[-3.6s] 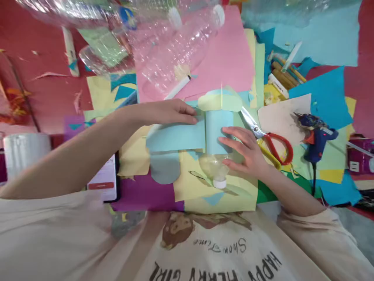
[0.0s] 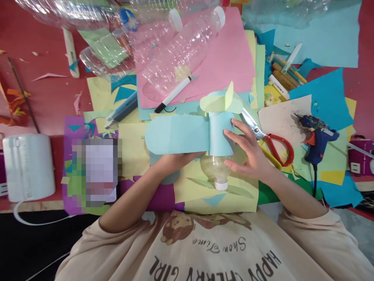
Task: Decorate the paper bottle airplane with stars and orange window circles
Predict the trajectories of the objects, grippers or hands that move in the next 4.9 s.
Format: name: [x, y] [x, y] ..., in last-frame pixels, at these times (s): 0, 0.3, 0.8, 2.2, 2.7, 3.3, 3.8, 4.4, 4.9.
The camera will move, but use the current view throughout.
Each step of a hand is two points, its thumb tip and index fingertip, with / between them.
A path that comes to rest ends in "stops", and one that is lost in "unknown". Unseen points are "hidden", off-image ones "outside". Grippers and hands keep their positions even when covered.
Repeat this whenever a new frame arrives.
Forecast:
plastic bottle airplane body with blue band and green tail: [221, 135] [222, 135] [222, 135] [219, 115] [215, 101] [215, 101] [212, 88] [206, 87] [213, 74]
light blue paper wing: [177, 134] [179, 135] [179, 136] [181, 115] [169, 95] [169, 95] [177, 99] [171, 100] [179, 76]
light blue paper wing: [169, 176] [169, 176] [169, 176] [170, 164] [182, 179] [230, 161] [241, 150] [218, 166] [211, 168]
left hand: [203, 151]/[203, 146] [204, 154]/[204, 146] [204, 155]/[202, 140] [157, 143]/[156, 145] [170, 147]/[171, 146] [211, 163]/[227, 147] [219, 151]/[230, 140] [215, 145]/[228, 130] [206, 135]/[216, 116]
right hand: [225, 161]/[223, 132] [225, 161]/[223, 133] [224, 161]/[222, 132] [224, 166]/[215, 157] [229, 170]/[219, 158] [229, 164]/[230, 140] [251, 141]/[247, 135] [234, 153]/[231, 153] [235, 154]/[227, 151]

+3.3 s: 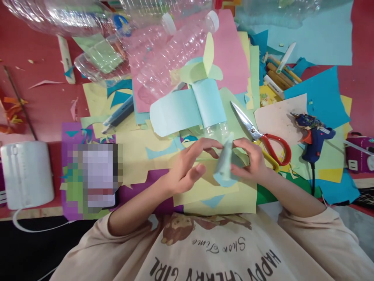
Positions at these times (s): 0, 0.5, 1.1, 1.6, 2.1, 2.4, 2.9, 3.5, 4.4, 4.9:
plastic bottle airplane body with blue band and green tail: [209, 103] [207, 90] [200, 89] [207, 76] stops
light blue paper wing: [175, 112] [172, 102] [166, 103] [173, 80] [175, 77] stops
light blue paper wing: [226, 163] [236, 152] [215, 167] [208, 170] [222, 175] [219, 181] [218, 168] [217, 168] [210, 157] [207, 155]
dark blue hot glue gun: [316, 133] [316, 133] [316, 133] [316, 133] [316, 133] [316, 133] [316, 133] [326, 135] [297, 147] [251, 164]
left hand: [207, 166]/[223, 149] [216, 152]/[226, 141] [212, 146]/[224, 131] [203, 137]/[212, 118] [218, 165]/[211, 162] [223, 170]/[205, 173] [215, 155]/[190, 161] [217, 155]/[192, 161] [212, 146]/[198, 158] [200, 143]/[214, 136]
right hand: [226, 165]/[225, 142] [247, 142]/[242, 136] [231, 155]/[227, 154] [232, 155]/[223, 153] [239, 165]/[225, 170] [225, 162]/[221, 153] [312, 141]/[319, 143] [318, 145]/[323, 145] [281, 159]/[272, 157] [245, 176]/[236, 180]

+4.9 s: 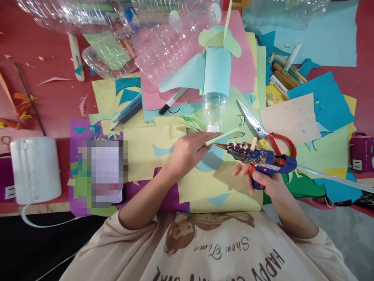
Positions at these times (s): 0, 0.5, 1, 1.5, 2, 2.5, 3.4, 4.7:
dark blue hot glue gun: [261, 160] [259, 161] [258, 161] [260, 161] [259, 161] [263, 159] [269, 156] [278, 152]
left hand: [207, 141]/[220, 134] [199, 144]/[221, 135] [200, 145]/[221, 136] [205, 143]/[222, 136] [202, 143]/[222, 136] [208, 142]/[222, 136] stops
right hand: [252, 173]/[243, 177] [248, 174]/[241, 178] [248, 173]/[242, 179] [250, 171]/[247, 181] [248, 172]/[245, 180] [251, 169]/[251, 183] [256, 166]/[255, 179] [263, 162]/[263, 175]

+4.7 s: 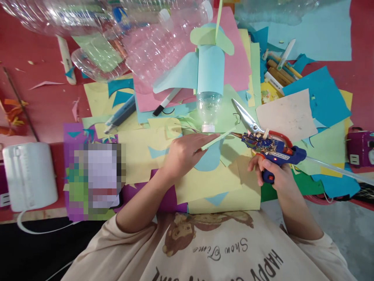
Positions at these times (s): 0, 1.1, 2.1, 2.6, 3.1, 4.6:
plastic bottle airplane body with blue band and green tail: [211, 72] [211, 72] [211, 72] [211, 72] [211, 72] [213, 133]
light blue paper wing: [179, 75] [179, 75] [179, 75] [179, 75] [179, 75] [177, 133]
light blue paper wing: [210, 152] [210, 152] [215, 151] [222, 151] [264, 112] [259, 141]
dark blue hot glue gun: [273, 150] [280, 149] [322, 127] stops
left hand: [204, 142]/[217, 137] [206, 143]/[219, 137] [213, 143]/[209, 152] [217, 143]/[195, 157] [207, 136]/[209, 127] [208, 173]/[212, 167]
right hand: [259, 160]/[261, 174] [264, 158]/[266, 170] [325, 134]/[333, 147] [231, 155]/[225, 151] [263, 110]/[265, 107] [250, 124]/[252, 128]

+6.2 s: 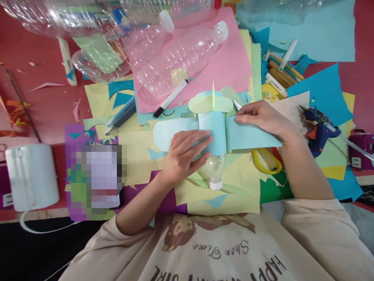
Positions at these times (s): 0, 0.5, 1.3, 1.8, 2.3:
light blue paper wing: [251, 133] [251, 133] [257, 131] [260, 130] [263, 129]
left hand: [208, 151]/[216, 139] [208, 151]/[216, 140] [209, 151]/[214, 141] [214, 158]/[220, 144] [217, 160]/[223, 144]
right hand: [233, 120]/[235, 123] [231, 121]/[234, 123] [262, 97]/[250, 107] unknown

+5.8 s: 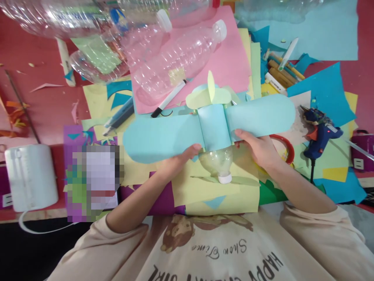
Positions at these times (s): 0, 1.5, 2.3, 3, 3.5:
plastic bottle airplane body with blue band and green tail: [214, 129] [214, 131] [208, 111] [218, 96] [203, 90]
light blue paper wing: [162, 138] [163, 140] [162, 131] [209, 138] [206, 130]
light blue paper wing: [261, 117] [262, 123] [255, 86] [224, 51] [195, 44]
left hand: [199, 143]/[191, 155] [201, 140]/[199, 156] [194, 138]/[202, 141] [176, 128]/[176, 123] [171, 126]/[167, 113]
right hand: [235, 130]/[239, 141] [228, 135]/[236, 145] [227, 144]/[235, 124] [253, 105]/[244, 77] [232, 88]/[224, 71]

